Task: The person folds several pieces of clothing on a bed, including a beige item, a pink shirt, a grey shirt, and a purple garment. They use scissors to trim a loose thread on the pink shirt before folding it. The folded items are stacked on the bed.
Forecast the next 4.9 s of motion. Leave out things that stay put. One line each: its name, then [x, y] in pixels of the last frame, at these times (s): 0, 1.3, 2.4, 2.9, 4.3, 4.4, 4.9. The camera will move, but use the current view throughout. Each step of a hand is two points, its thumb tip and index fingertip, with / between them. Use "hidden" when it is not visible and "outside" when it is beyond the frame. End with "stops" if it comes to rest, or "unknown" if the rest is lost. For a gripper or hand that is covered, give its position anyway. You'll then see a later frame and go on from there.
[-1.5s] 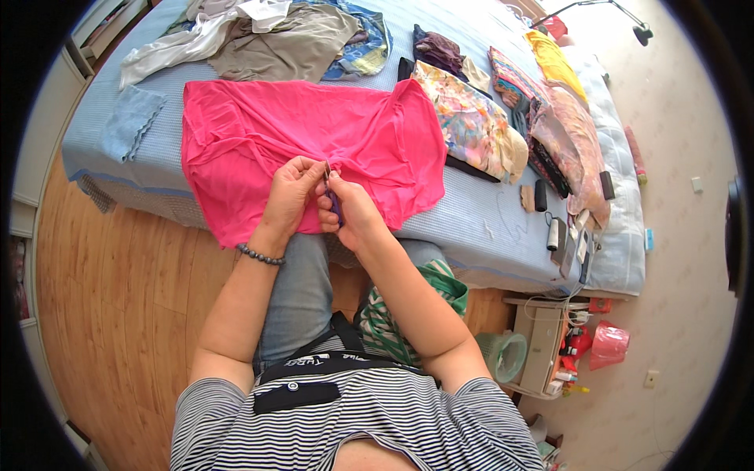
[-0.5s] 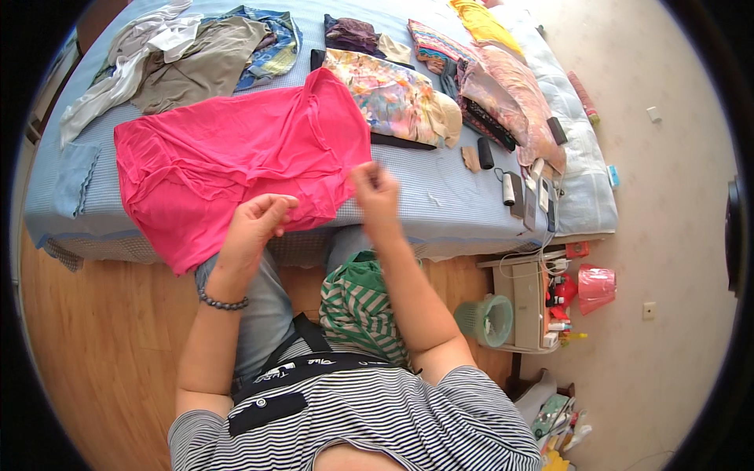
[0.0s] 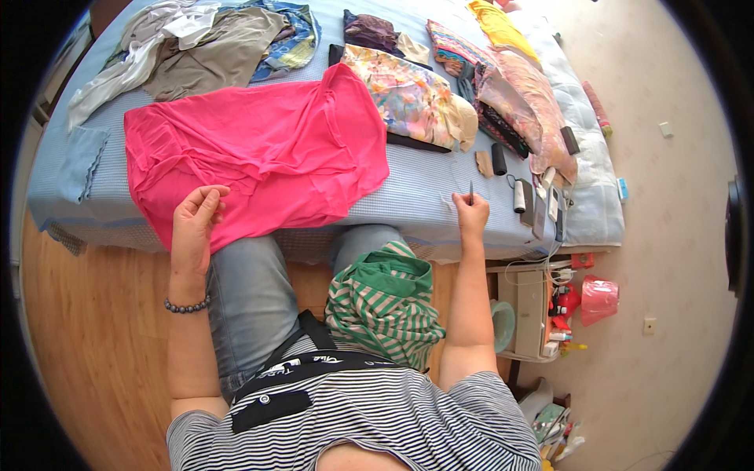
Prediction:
pink shirt: [257, 157] [240, 158] [239, 178] [186, 327] [184, 347] [197, 353] [212, 332]
small purple thread scissors: [471, 195] [441, 191] stops
left hand: [216, 191]/[225, 187] [147, 192]/[138, 182] [155, 207]/[155, 198] [155, 172]/[143, 147] [144, 213]/[114, 188] [163, 227]/[129, 200] [209, 333]/[193, 264]
right hand: [456, 198]/[460, 196] [378, 167]/[388, 148] [326, 123]/[322, 127] [274, 436]/[263, 420] [251, 441]/[221, 421] [252, 442]/[223, 423] [257, 274]/[247, 219]

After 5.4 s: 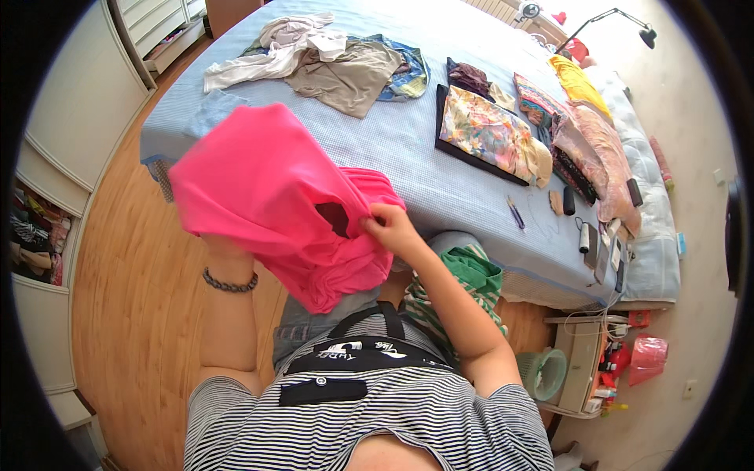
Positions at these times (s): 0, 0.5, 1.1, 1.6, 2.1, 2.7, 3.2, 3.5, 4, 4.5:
pink shirt: [289, 200] [344, 232] [338, 226] [356, 215] [353, 222] [343, 184] [345, 237] [358, 240] [346, 239] [345, 239]
left hand: [272, 203]/[247, 165] [339, 186]/[352, 171] [280, 180]/[316, 162] [276, 163]/[314, 139] [313, 177]/[347, 173] [214, 158]/[250, 129] [267, 254]/[270, 226] [283, 268]/[274, 247] [314, 288]/[312, 279] [317, 290]/[315, 283]
right hand: [358, 223]/[357, 217] [379, 183]/[368, 170] [369, 195]/[339, 197] [422, 174]/[426, 167] [446, 153]/[443, 153] [525, 141]/[522, 138] [447, 240]/[448, 243] [433, 268]/[433, 262] [371, 286]/[373, 280] [373, 292]/[374, 287]

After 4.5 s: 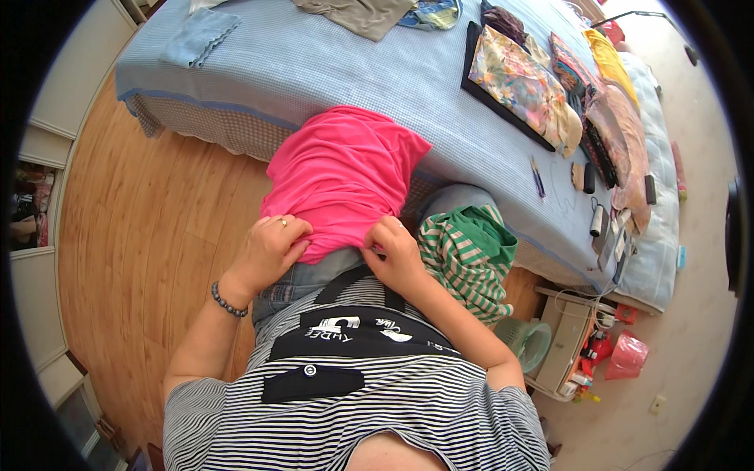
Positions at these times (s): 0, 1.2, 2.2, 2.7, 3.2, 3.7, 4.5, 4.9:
pink shirt: [342, 183] [344, 185] [383, 92] [410, 46] outside outside outside outside
left hand: [303, 243]/[302, 235] [198, 214]/[191, 213] outside [338, 95]/[355, 70] unknown
right hand: [370, 248]/[372, 244] [451, 226]/[457, 222] [681, 117]/[661, 42] unknown

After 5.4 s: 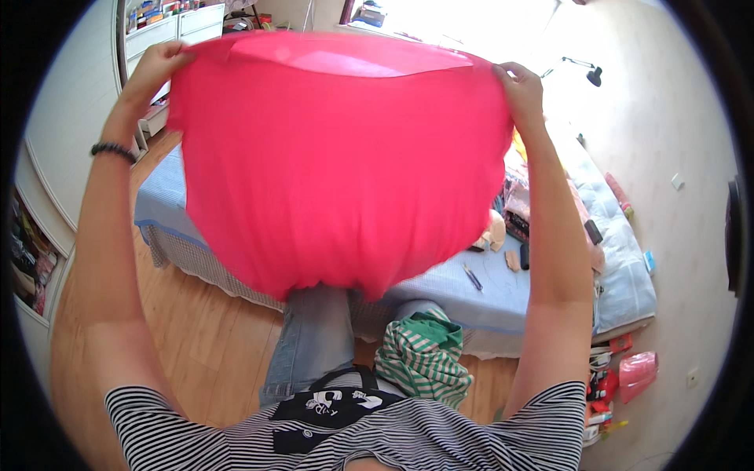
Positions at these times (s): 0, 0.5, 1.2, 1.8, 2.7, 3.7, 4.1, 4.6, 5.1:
pink shirt: [342, 165] [337, 102] [335, 281] [332, 294] [335, 250] [327, 245] [327, 227] [336, 191] [325, 123]
left hand: [188, 56]/[187, 60] [89, 111]/[92, 101] [229, 358]/[230, 361] [234, 391]/[238, 387] [253, 279]/[258, 276] [225, 267]/[231, 269] [207, 230]/[207, 218] [166, 96]/[174, 86] [191, 65]/[198, 60]
right hand: [496, 63]/[495, 64] [599, 93]/[591, 93] [473, 341]/[470, 341] [473, 354]/[466, 353] [425, 286]/[430, 287] [444, 264]/[444, 264] [461, 240]/[462, 229] [523, 157]/[525, 145] [494, 113]/[495, 107]

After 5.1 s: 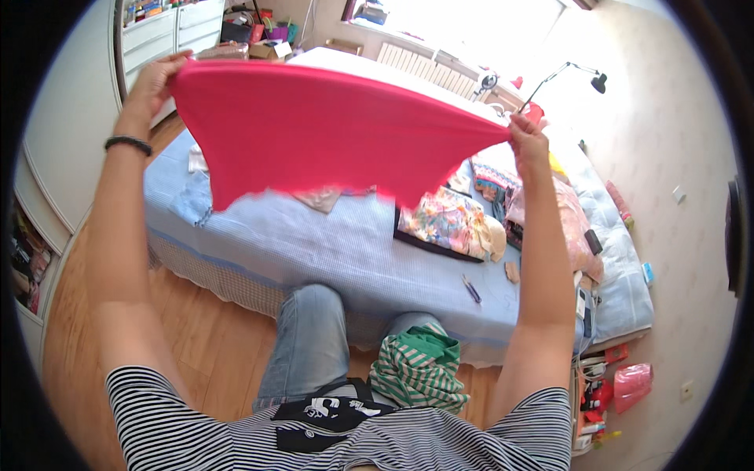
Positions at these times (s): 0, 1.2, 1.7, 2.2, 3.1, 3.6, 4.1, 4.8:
pink shirt: [330, 130] [320, 239] [314, 239] [332, 235] [358, 244] stops
left hand: [187, 62]/[195, 57] [216, 260]/[213, 255] [225, 258]/[229, 256] [260, 219]/[267, 206] [339, 197]/[327, 187] [349, 195]/[344, 188] [340, 216]/[341, 213] [333, 205]/[337, 210]
right hand: [509, 125]/[509, 119] [423, 264]/[426, 252] [375, 240]/[380, 226] [365, 250]/[357, 246] [347, 268]/[350, 247] [366, 269]/[372, 257] [372, 250]/[374, 238] [365, 243]/[364, 239]

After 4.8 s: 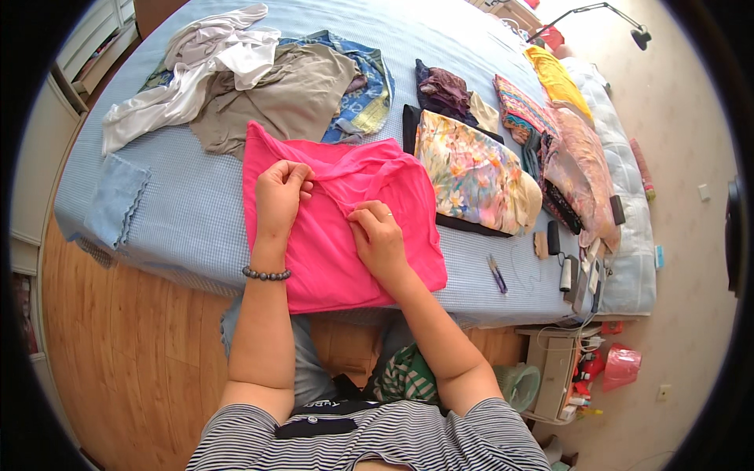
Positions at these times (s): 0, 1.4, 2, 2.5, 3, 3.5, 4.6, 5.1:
pink shirt: [341, 224] [347, 222] [360, 224] [413, 395] [322, 162] [306, 288] [314, 297] [316, 306]
left hand: [305, 163]/[311, 170] [262, 157]/[245, 144] [255, 190]/[260, 172] [141, 255]/[120, 241] [68, 159]/[84, 125] [238, 376]/[246, 373] [224, 291]/[220, 289] [325, 403]/[333, 372]
right hand: [358, 222]/[356, 218] [284, 297]/[275, 265] [349, 288]/[344, 274] [577, 293]/[578, 273] [511, 166]/[506, 132] [414, 333]/[386, 326] [415, 354]/[386, 350] [424, 360]/[395, 356]

